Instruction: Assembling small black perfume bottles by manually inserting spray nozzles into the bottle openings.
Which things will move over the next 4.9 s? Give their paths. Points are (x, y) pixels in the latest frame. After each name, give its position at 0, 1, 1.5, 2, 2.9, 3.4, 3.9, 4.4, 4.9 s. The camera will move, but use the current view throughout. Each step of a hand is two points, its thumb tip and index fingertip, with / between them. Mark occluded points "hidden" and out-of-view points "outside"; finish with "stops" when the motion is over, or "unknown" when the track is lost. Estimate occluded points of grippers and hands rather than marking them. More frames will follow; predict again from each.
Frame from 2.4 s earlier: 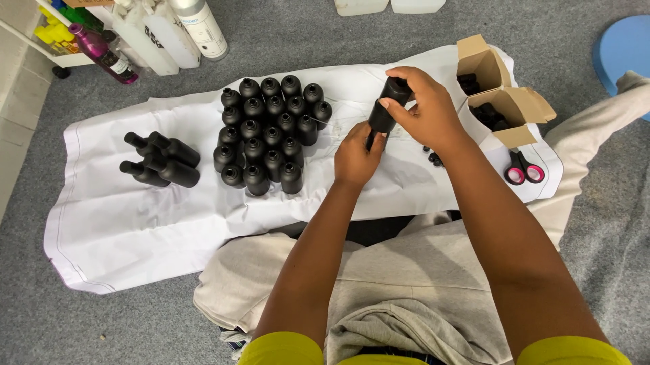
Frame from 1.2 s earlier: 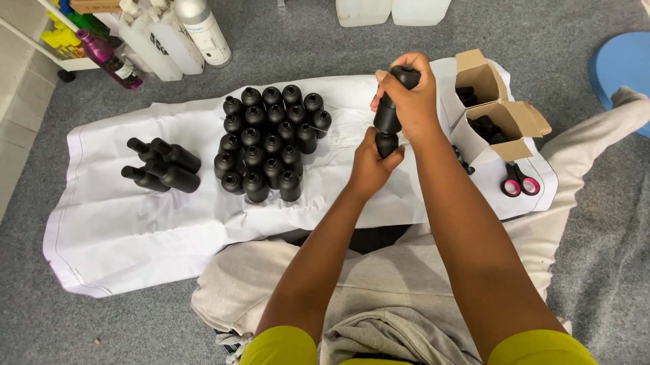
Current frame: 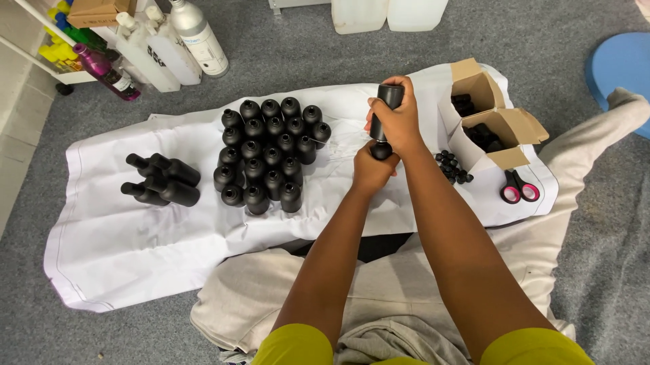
small black perfume bottle: (381, 151) (384, 151) (386, 152) (390, 154) (388, 156) (388, 157) (391, 155) (375, 123) (358, 138)
black cylindrical pressing tool: (385, 112) (389, 112) (392, 112) (403, 117) (398, 125) (398, 128) (405, 125) (431, 129) (391, 157)
left hand: (394, 160)/(392, 156) (401, 156)/(393, 155) (402, 157)/(393, 155) (401, 163)/(395, 154) (399, 164)/(393, 156) (398, 164)/(393, 154) (401, 161)/(394, 150) (392, 129)/(379, 113) (343, 103)/(351, 120)
right hand: (373, 99)/(384, 85) (377, 102)/(392, 84) (382, 91)/(395, 88) (407, 86)/(408, 89) (392, 84)/(397, 110) (395, 83)/(404, 108) (390, 116)/(405, 109) (433, 147)/(434, 118) (377, 165)/(391, 139)

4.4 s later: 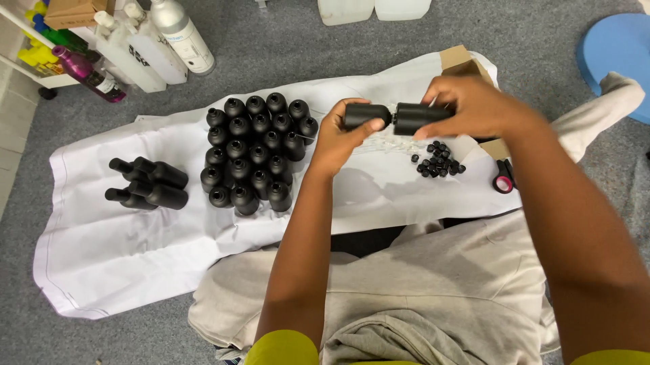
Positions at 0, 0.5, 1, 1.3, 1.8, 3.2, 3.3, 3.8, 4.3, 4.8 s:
small black perfume bottle: (366, 116) (349, 130) (351, 141) (351, 141) (349, 138) (359, 124) (360, 125) (357, 127) (352, 131) (352, 133)
black cylindrical pressing tool: (422, 119) (383, 149) (376, 152) (373, 151) (375, 149) (424, 140) (417, 143) (398, 147) (376, 156) (371, 158)
left hand: (383, 121)/(370, 105) (332, 96)/(341, 112) (334, 113)/(341, 126) (335, 114)/(341, 126) (333, 111)/(338, 125) (336, 106)/(347, 105) (337, 107)/(348, 108) (339, 105)/(344, 109) (337, 106)/(343, 112) (339, 108)/(345, 116)
right hand: (425, 138)/(425, 108) (369, 158)/(383, 131) (368, 161)/(383, 138) (367, 159)/(382, 137) (362, 154)/(376, 146) (426, 127)/(421, 131) (421, 130)/(413, 136) (389, 160)/(397, 132) (373, 165)/(378, 135) (364, 166)/(365, 141)

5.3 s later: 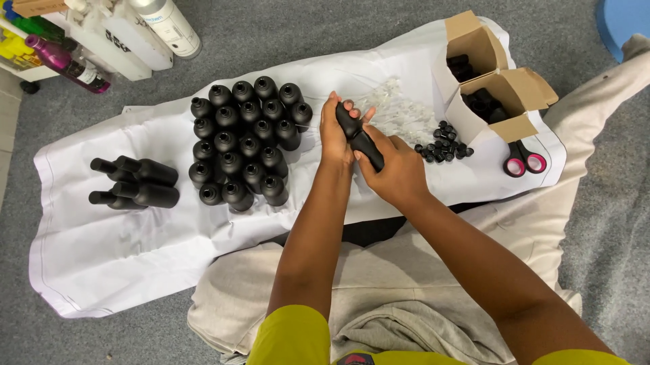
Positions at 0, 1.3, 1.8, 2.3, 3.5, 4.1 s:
small black perfume bottle: (347, 122) (359, 102) (358, 93) (381, 108) (381, 131) (378, 131)
black cylindrical pressing tool: (368, 151) (431, 66) (423, 49) (432, 44) (384, 78) (381, 82)
left hand: (334, 94)/(338, 101) (336, 98)/(352, 95) (344, 97)/(365, 91) (387, 110)/(395, 98) (398, 136)/(397, 135) (396, 138)/(394, 137)
right hand: (361, 152)/(365, 125) (467, 29)/(446, 48) (446, 26)/(439, 36) outside/(449, 5) (370, 61)/(378, 48) (366, 66)/(377, 52)

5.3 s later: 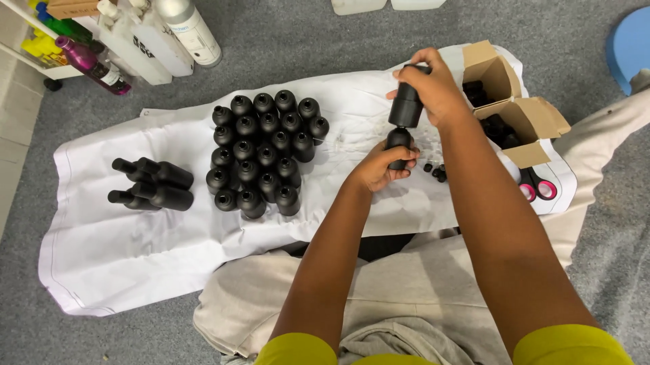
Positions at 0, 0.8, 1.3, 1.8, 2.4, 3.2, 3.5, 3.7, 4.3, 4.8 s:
small black perfume bottle: (398, 147) (397, 151) (397, 150) (401, 146) (392, 138) (390, 148) (390, 148) (390, 146) (388, 145) (387, 139)
black cylindrical pressing tool: (409, 97) (412, 105) (414, 110) (432, 98) (441, 84) (415, 106) (414, 106) (416, 107) (411, 103) (441, 85)
left hand: (409, 153)/(414, 148) (413, 157)/(413, 151) (412, 162)/(415, 151) (419, 149)/(413, 139) (381, 120)/(407, 122) (382, 127)/(400, 133) (383, 130)/(399, 135) (382, 131)/(397, 135) (379, 129)/(395, 132) (376, 123)/(399, 128)
right hand: (400, 74)/(410, 61) (404, 81)/(409, 74) (410, 80)/(414, 79) (451, 62)/(452, 59) (474, 44)/(462, 47) (414, 73)/(418, 71) (416, 76)/(419, 72) (418, 77)/(422, 73) (413, 71)/(414, 70) (464, 42)/(461, 40)

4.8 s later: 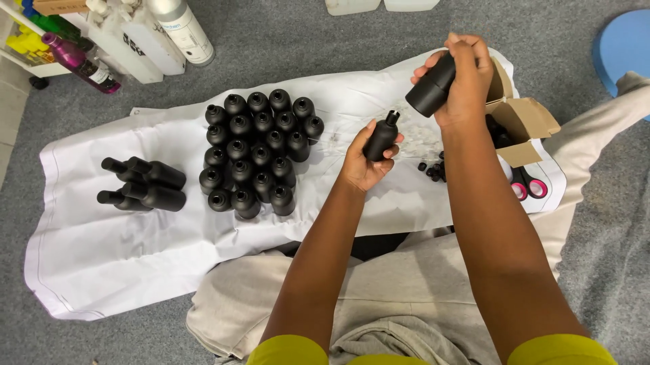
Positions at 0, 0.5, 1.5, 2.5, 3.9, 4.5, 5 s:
small black perfume bottle: (381, 139) (380, 132) (391, 134) (395, 139) (386, 139) (389, 135) (394, 133)
black cylindrical pressing tool: (434, 84) (436, 87) (421, 88) (416, 99) (397, 98) (445, 88) (432, 88)
left hand: (370, 123)/(393, 128) (363, 114)/(401, 122) (409, 140)/(401, 131) (415, 146)/(407, 139) (404, 143)/(397, 140) (408, 141)/(395, 127) (409, 138)/(404, 128)
right hand: (456, 41)/(454, 39) (461, 42)/(456, 47) (442, 44)/(439, 50) (417, 60)/(421, 62) (388, 70)/(396, 66) (468, 43)/(466, 51) (453, 41)/(451, 46)

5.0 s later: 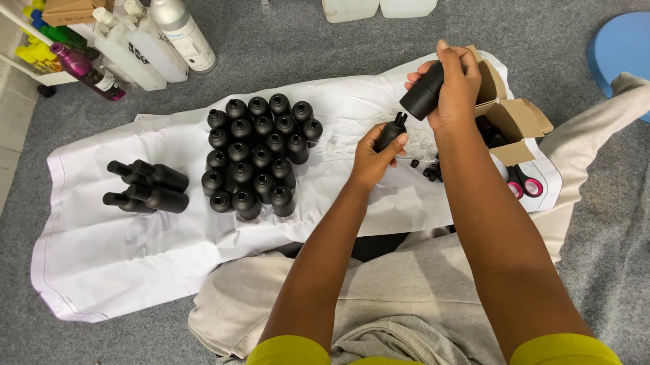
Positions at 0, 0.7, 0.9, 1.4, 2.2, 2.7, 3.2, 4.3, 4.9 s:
small black perfume bottle: (390, 135) (388, 140) (387, 139) (385, 141) (383, 138) (388, 134) (377, 137) (369, 142) (373, 143)
black cylindrical pressing tool: (426, 90) (408, 100) (406, 101) (404, 102) (402, 98) (434, 80) (439, 93) hidden (435, 102)
left hand: (404, 139)/(400, 130) (407, 145)/(401, 140) (405, 145)/(399, 139) (402, 146)/(397, 143) (400, 143)/(394, 138) (406, 140)/(399, 136) (383, 125)/(383, 117) (350, 120)/(373, 124) (391, 154)/(387, 151)
right hand: (445, 45)/(443, 50) (404, 65)/(410, 68) (402, 68)/(408, 68) (398, 72)/(403, 70) (401, 71)/(401, 67) (451, 42)/(457, 40) (444, 80)/(453, 52) (419, 85)/(420, 87) (374, 133)/(365, 134)

